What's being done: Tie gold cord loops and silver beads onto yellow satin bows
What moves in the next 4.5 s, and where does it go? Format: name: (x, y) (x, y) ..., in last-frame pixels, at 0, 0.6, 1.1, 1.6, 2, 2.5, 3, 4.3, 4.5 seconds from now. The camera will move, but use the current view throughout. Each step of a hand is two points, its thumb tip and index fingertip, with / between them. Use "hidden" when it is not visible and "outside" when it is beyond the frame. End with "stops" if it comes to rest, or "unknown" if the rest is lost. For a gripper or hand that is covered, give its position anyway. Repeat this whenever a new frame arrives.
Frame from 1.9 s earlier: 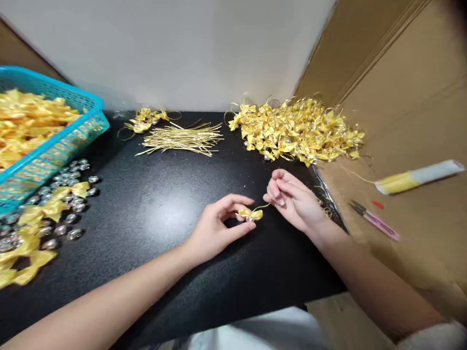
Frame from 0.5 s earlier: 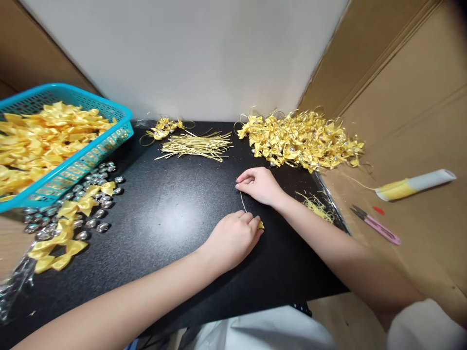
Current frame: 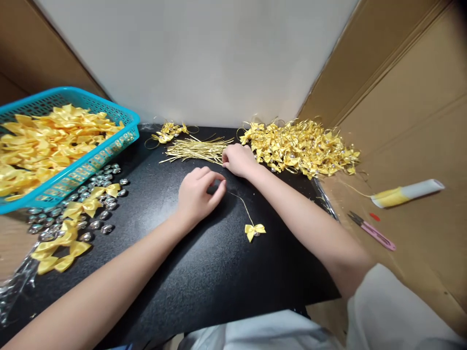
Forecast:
yellow satin bow with silver bead and thread: (255, 231) (255, 231) (255, 231) (255, 231) hidden hidden hidden (259, 212) (259, 215)
gold cord piece: hidden hidden (234, 195) (231, 207) (227, 219) (246, 225) (247, 219) (245, 225) (245, 229)
left hand: (224, 181)/(222, 183) (217, 176)/(214, 160) (225, 185)/(234, 189) (223, 196)/(239, 185) (216, 203)/(231, 181) (240, 218)/(247, 198) (246, 213)/(246, 220) (244, 218)/(242, 224) (244, 222)/(242, 228)
right hand: (224, 164)/(224, 164) (241, 158)/(239, 160) (250, 202)/(242, 204) (240, 216)/(243, 213) (239, 225)/(243, 220) (245, 213)/(250, 209) (249, 210)/(253, 207) (249, 214)/(247, 213) (248, 219)/(248, 224)

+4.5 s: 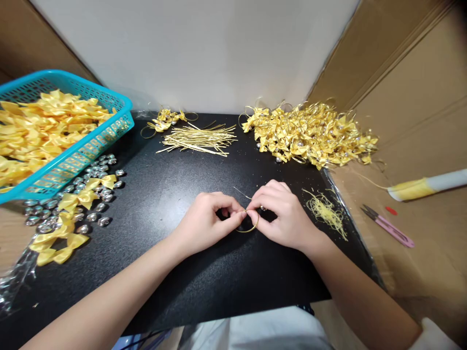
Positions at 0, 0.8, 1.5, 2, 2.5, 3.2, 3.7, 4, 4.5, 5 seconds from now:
yellow satin bow with silver bead and thread: (263, 208) (255, 203) (256, 214) (259, 211) (254, 216) (256, 213) (257, 209) (257, 209) (256, 207) (253, 210)
gold cord piece: (247, 223) (261, 215) (262, 225) (264, 225) (265, 220) (267, 216) (264, 220) (264, 221) (261, 223) (266, 220)
left hand: (245, 215)/(244, 221) (256, 210)/(252, 209) (258, 217)/(254, 216) (257, 219)/(258, 220) (257, 222)/(261, 217) (254, 216)/(258, 214) (255, 217)/(259, 215) (254, 220)/(259, 218) (256, 219)/(259, 217) (258, 217)/(261, 210)
right hand: (250, 212)/(250, 217) (263, 209)/(265, 214) (261, 216)/(264, 221) (261, 216)/(264, 220) (259, 216)/(261, 220) (256, 216)/(256, 217) (257, 218)/(254, 217) (256, 218)/(253, 220) (257, 220)/(254, 216) (259, 212)/(257, 216)

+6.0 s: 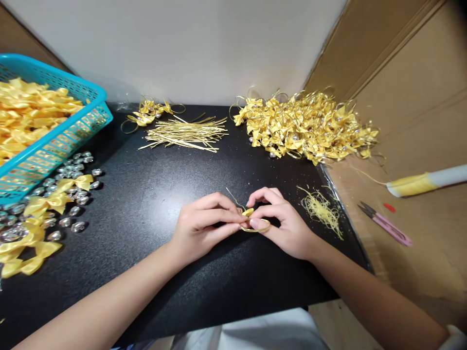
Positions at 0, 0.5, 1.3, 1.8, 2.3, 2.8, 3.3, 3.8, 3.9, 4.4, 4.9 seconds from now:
yellow satin bow with silver bead and thread: (247, 214) (248, 212) (243, 209) (245, 210) (244, 215) (240, 219) (237, 215) (241, 223) (239, 222) (224, 188) (227, 185)
gold cord piece: (255, 227) (256, 227) (254, 222) (251, 222) (248, 216) (245, 211) (242, 210) (242, 210) (242, 209) (229, 198) (215, 195)
left hand: (241, 224)/(246, 222) (244, 226)/(249, 224) (249, 219)/(241, 213) (246, 215)/(243, 220) (249, 225)/(238, 232) (243, 226)/(235, 229) (237, 219)/(229, 223) (240, 225)/(231, 228) (239, 224)/(231, 228) (223, 193)/(218, 198) (225, 191)/(220, 192)
right hand: (249, 221)/(247, 230) (248, 220)/(246, 223) (253, 211)/(250, 218) (252, 210)/(249, 220) (253, 217)/(242, 206) (251, 226)/(252, 230) (248, 221)/(240, 216) (248, 216)/(247, 220) (248, 217)/(247, 221) (245, 231)/(248, 238) (250, 213)/(252, 214)

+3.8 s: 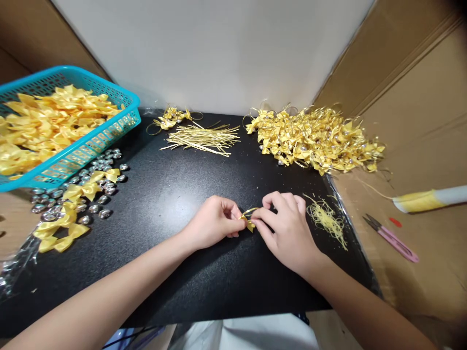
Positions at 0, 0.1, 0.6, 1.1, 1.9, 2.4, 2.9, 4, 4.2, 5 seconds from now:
yellow satin bow with silver bead and thread: (249, 223) (247, 222) (235, 189) (239, 186) (252, 208) (256, 209) (250, 202) (254, 233) (258, 237) (251, 207)
gold cord piece: (250, 211) (250, 210) (240, 198) (228, 193) (247, 209) (250, 212) (246, 209) (243, 227) (243, 228) (237, 204)
left hand: (247, 225)/(240, 227) (247, 224)/(239, 227) (235, 193)/(229, 197) (238, 190)/(233, 192) (248, 210)/(247, 211) (255, 212)/(249, 215) (251, 204)/(245, 209) (256, 235)/(250, 235) (256, 240)/(253, 237) (253, 211)/(245, 213)
right hand: (256, 217)/(255, 221) (255, 218)/(255, 222) (253, 230)/(255, 237) (258, 213)/(259, 216) (302, 196)/(303, 192) (289, 189)/(281, 194) (273, 217)/(269, 223) (258, 204)/(253, 205) (254, 205)/(246, 208) (270, 211)/(268, 204)

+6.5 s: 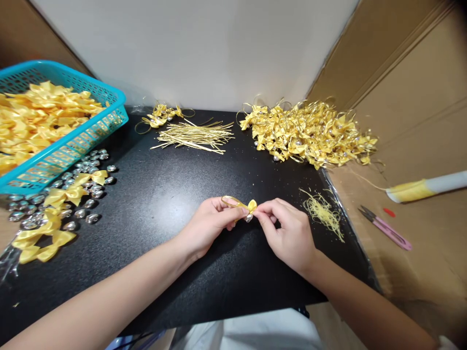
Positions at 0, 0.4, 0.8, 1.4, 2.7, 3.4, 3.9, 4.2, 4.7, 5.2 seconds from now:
yellow satin bow with silver bead and thread: (250, 208) (249, 207) (250, 207) (246, 201) (247, 201) (243, 200) (246, 200) (246, 208) stops
gold cord piece: (233, 201) (236, 201) (237, 203) (232, 199) (241, 206) (239, 203) (238, 202) (244, 194) (243, 195) (240, 195)
left hand: (251, 213)/(242, 221) (250, 209)/(241, 217) (252, 212)/(242, 217) (247, 205)/(239, 210) (247, 205)/(242, 208) (246, 199)/(235, 205) (246, 203)/(236, 207) (252, 207)/(246, 205) (252, 216)/(242, 211) (248, 211)/(243, 215)
right hand: (259, 210)/(256, 220) (260, 209)/(258, 219) (260, 210)/(257, 221) (259, 210)/(258, 213) (268, 219)/(263, 224) (272, 220)/(271, 223) (251, 235)/(242, 239) (260, 215)/(249, 210) (257, 219)/(257, 224) (258, 220)/(258, 227)

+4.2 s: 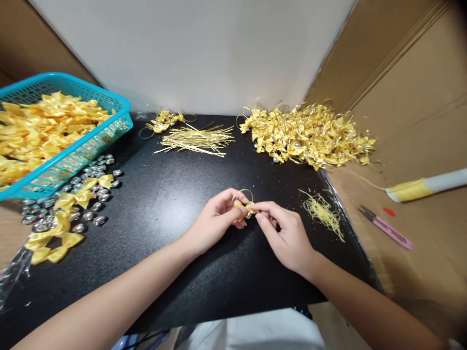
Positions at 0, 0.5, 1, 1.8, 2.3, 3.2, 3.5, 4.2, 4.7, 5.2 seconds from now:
gold cord piece: (244, 195) (243, 196) (240, 197) (241, 200) (246, 202) (245, 201) (244, 201) (248, 203) (244, 202) (242, 213)
left hand: (252, 208)/(247, 206) (252, 216)/(243, 212) (248, 212)/(243, 216) (248, 216)/(242, 222) (249, 218)/(246, 223) (247, 215)/(243, 218) (246, 215)/(242, 217) (249, 217)/(247, 222) (255, 216)/(251, 222) (254, 218)/(250, 223)
right hand: (260, 216)/(249, 211) (257, 219)/(257, 224) stops

